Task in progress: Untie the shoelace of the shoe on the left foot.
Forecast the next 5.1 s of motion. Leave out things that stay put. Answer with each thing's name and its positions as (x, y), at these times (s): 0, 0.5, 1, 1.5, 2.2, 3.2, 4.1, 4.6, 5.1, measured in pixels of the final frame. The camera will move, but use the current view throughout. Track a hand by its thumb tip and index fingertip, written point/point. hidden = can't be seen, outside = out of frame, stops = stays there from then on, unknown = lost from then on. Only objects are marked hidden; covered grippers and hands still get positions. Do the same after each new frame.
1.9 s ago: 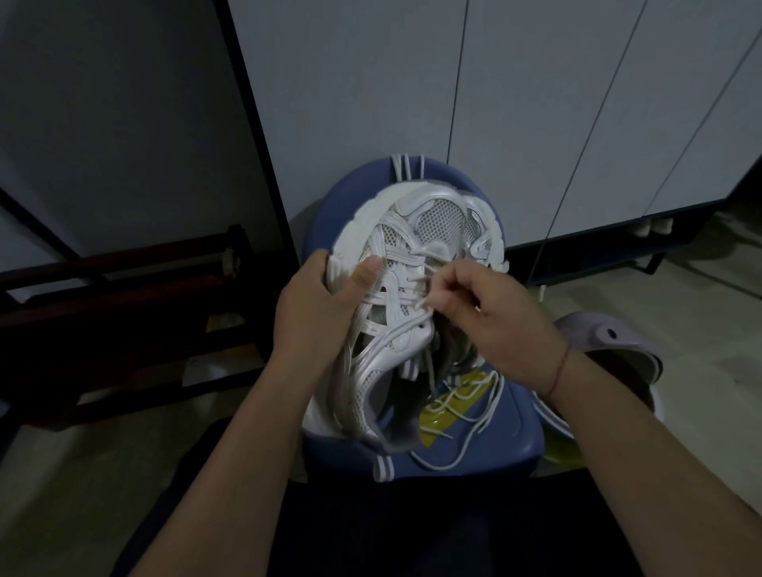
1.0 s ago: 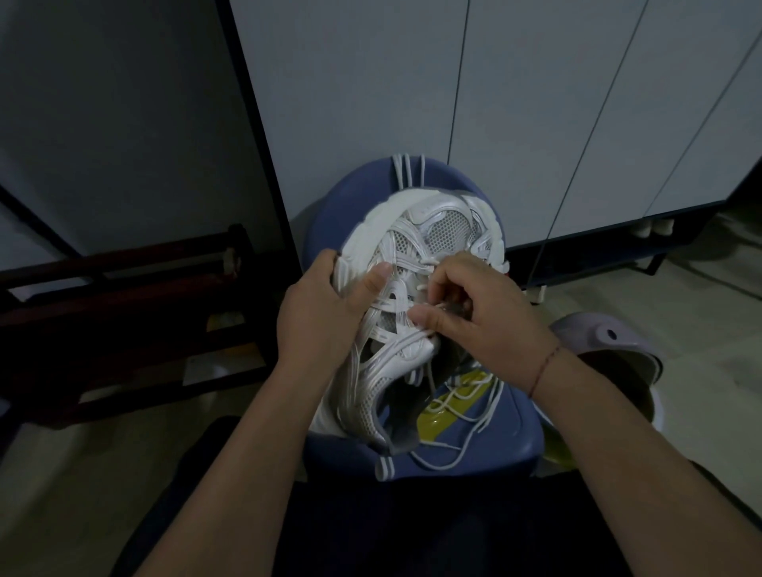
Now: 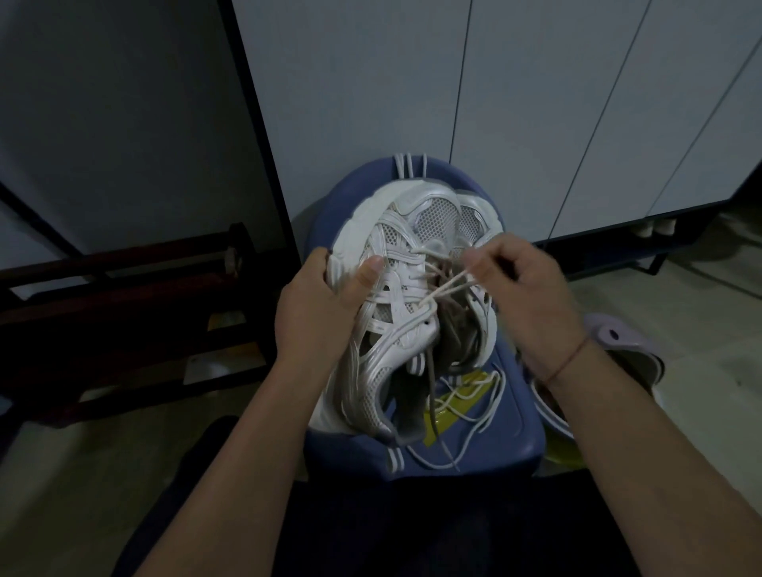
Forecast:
white and silver mesh sneaker: (387, 309) (386, 309) (384, 306) (385, 308) (382, 296) (392, 295) (402, 294) stops
white shoelace: (446, 288) (433, 289) (433, 291) (451, 286) (449, 284) (443, 277) (449, 270) (447, 266) (454, 266)
left hand: (378, 252)/(348, 278) (376, 253)/(347, 277) (377, 251)/(347, 274) (374, 253)/(346, 275) (361, 246)/(346, 269) (370, 247)/(358, 264) (372, 244)/(347, 279) (366, 241)/(345, 275) (368, 239)/(345, 274)
right hand: (457, 251)/(473, 279) (423, 270)/(445, 290) (418, 279)/(437, 291) (476, 251)/(484, 270) (464, 272)/(469, 282) (452, 262)/(464, 271) (462, 266)/(446, 274) (469, 269)/(449, 267) (477, 250)/(452, 260)

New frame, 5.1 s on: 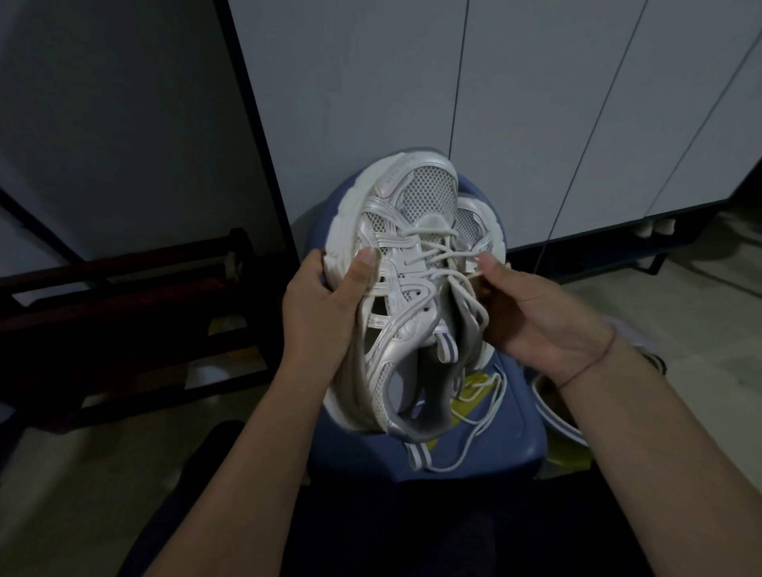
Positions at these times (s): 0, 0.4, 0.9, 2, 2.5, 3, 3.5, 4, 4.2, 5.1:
white and silver mesh sneaker: (399, 294) (392, 292) (396, 290) (390, 290) (394, 291) (388, 288) (373, 285) (390, 292) (395, 293) (378, 302)
white shoelace: (452, 269) (447, 261) (445, 258) (467, 252) (450, 261) (440, 256) (445, 260) (445, 266) (449, 270) (432, 269)
left hand: (367, 243)/(345, 278) (361, 242)/(341, 280) (361, 244)/(344, 280) (357, 240)/(342, 271) (359, 242)/(345, 274) (352, 243)/(343, 273) (337, 238)/(333, 267) (356, 244)/(349, 268) (362, 246)/(350, 272) (356, 250)/(342, 271)
right hand: (476, 253)/(451, 263) (459, 275)/(449, 279) (462, 254)/(458, 264) (530, 225)/(542, 244) (473, 242)/(466, 261) (471, 247)/(452, 253) (531, 226)/(528, 239) (476, 243)/(469, 266) (486, 253)/(478, 264) (445, 253)/(449, 281)

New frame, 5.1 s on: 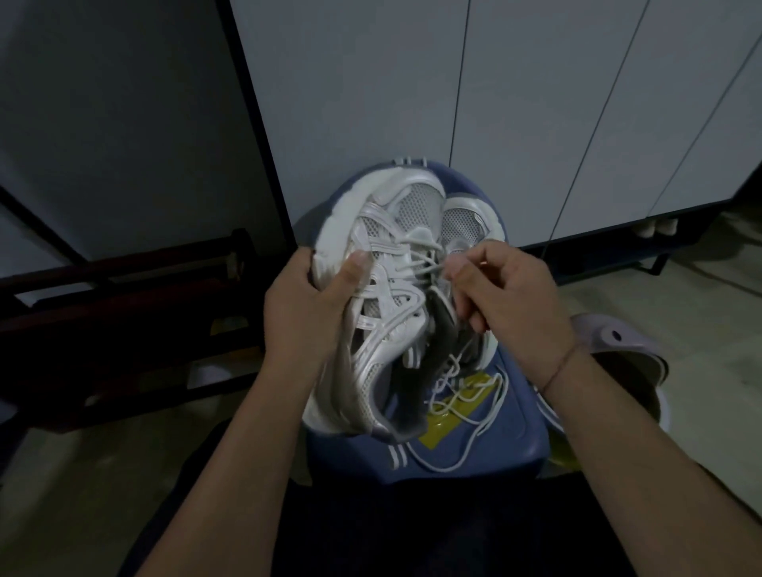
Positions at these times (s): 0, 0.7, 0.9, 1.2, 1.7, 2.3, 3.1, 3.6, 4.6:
white and silver mesh sneaker: (379, 302) (394, 299) (386, 309) (381, 299) (390, 310) (389, 309) (380, 303) (388, 306) (400, 292)
white shoelace: (433, 269) (447, 272) (435, 277) (444, 268) (436, 277) (436, 280) (447, 267) (435, 286) (437, 270)
left hand: (357, 250)/(343, 271) (369, 250)/(352, 273) (377, 257)/(349, 280) (364, 251)/(344, 275) (380, 260)/(351, 280) (379, 261)/(352, 279) (366, 254)/(344, 279) (376, 256)/(353, 280) (378, 252)/(358, 258)
right hand: (446, 253)/(450, 281) (464, 239)/(455, 264) (422, 268)/(443, 298) (474, 239)/(476, 269) (424, 267)/(441, 290) (417, 274)/(434, 289) (497, 225)/(492, 249) (417, 284)/(436, 290) (435, 267)/(446, 269)

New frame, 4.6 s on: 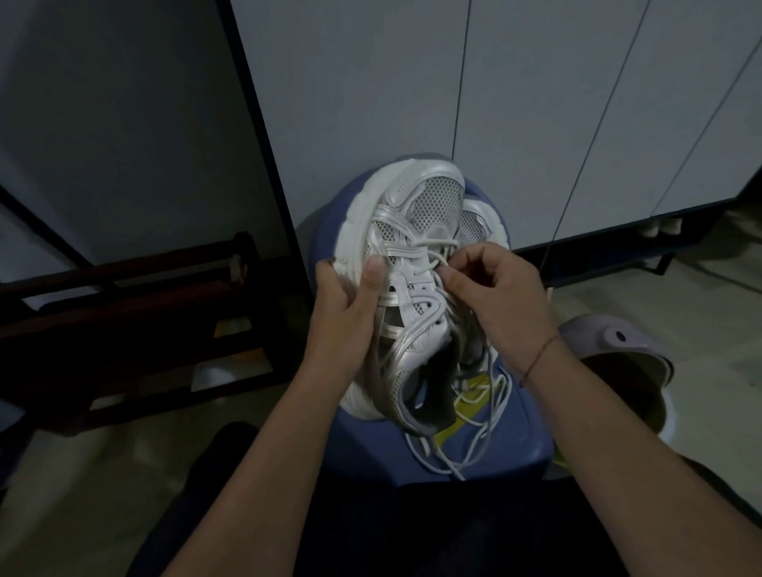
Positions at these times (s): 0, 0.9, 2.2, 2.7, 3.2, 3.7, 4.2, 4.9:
white and silver mesh sneaker: (402, 294) (398, 297) (397, 300) (393, 300) (383, 297) (384, 300) (397, 309) (371, 299)
white shoelace: (439, 271) (448, 270) (452, 273) (451, 277) (459, 268) (457, 273) (479, 283) (458, 288)
left hand: (381, 254)/(361, 261) (376, 253)/(360, 258) (373, 251)/(359, 261) (374, 251)/(357, 260) (361, 249)/(346, 259) (362, 251)/(345, 260) (382, 257)/(364, 257) (351, 246)/(333, 254)
right hand: (437, 269)/(449, 271) (447, 260)/(454, 270) (453, 264)/(445, 264) (478, 246)/(462, 256) (547, 221)/(552, 241) (515, 232)/(513, 245) (561, 231)/(556, 245) (534, 236)/(533, 252)

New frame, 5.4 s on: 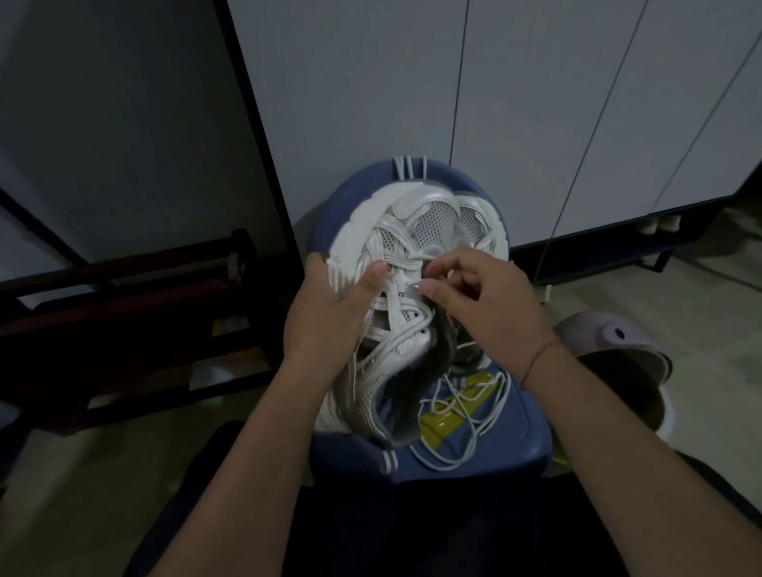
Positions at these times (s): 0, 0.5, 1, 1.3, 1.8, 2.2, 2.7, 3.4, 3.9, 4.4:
white shoelace: (433, 288) (444, 286) (450, 275) (439, 290) (449, 285) (446, 285) (440, 284) (433, 281) (452, 273) (474, 300)
right hand: (417, 282)/(426, 278) (457, 248)/(448, 275) (481, 232)/(483, 259) (438, 258)/(442, 277) (486, 247)/(488, 261) (451, 249)/(458, 273) (418, 277)/(432, 293) (421, 277)/(435, 285) (484, 237)/(484, 250) (505, 218)/(500, 257)

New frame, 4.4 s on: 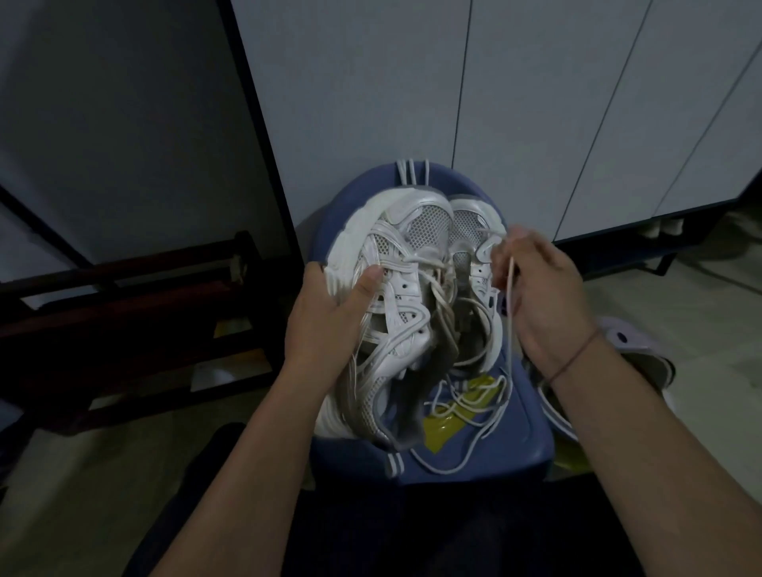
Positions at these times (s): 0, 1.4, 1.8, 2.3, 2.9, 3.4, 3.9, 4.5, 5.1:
white and silver mesh sneaker: (383, 316) (385, 313) (399, 324) (393, 319) (390, 321) (393, 321) (401, 324) (390, 311) (375, 305)
white shoelace: (476, 303) (475, 272) (451, 284) (471, 296) (480, 284) (469, 283) (463, 302) (471, 303) (511, 289)
left hand: (376, 263)/(351, 266) (374, 260)/(350, 262) (395, 269)/(365, 277) (385, 264)/(356, 271) (384, 265)/(354, 273) (387, 266)/(361, 273) (400, 267)/(359, 271) (370, 255)/(362, 262) (354, 251)/(343, 264)
right hand: (508, 221)/(502, 261) (534, 220)/(520, 247) (437, 257)/(446, 274) (490, 237)/(495, 245) (538, 234)/(535, 253) (507, 225)/(506, 247) (440, 260)/(453, 282) (479, 244)/(462, 269) (571, 210)/(585, 235)

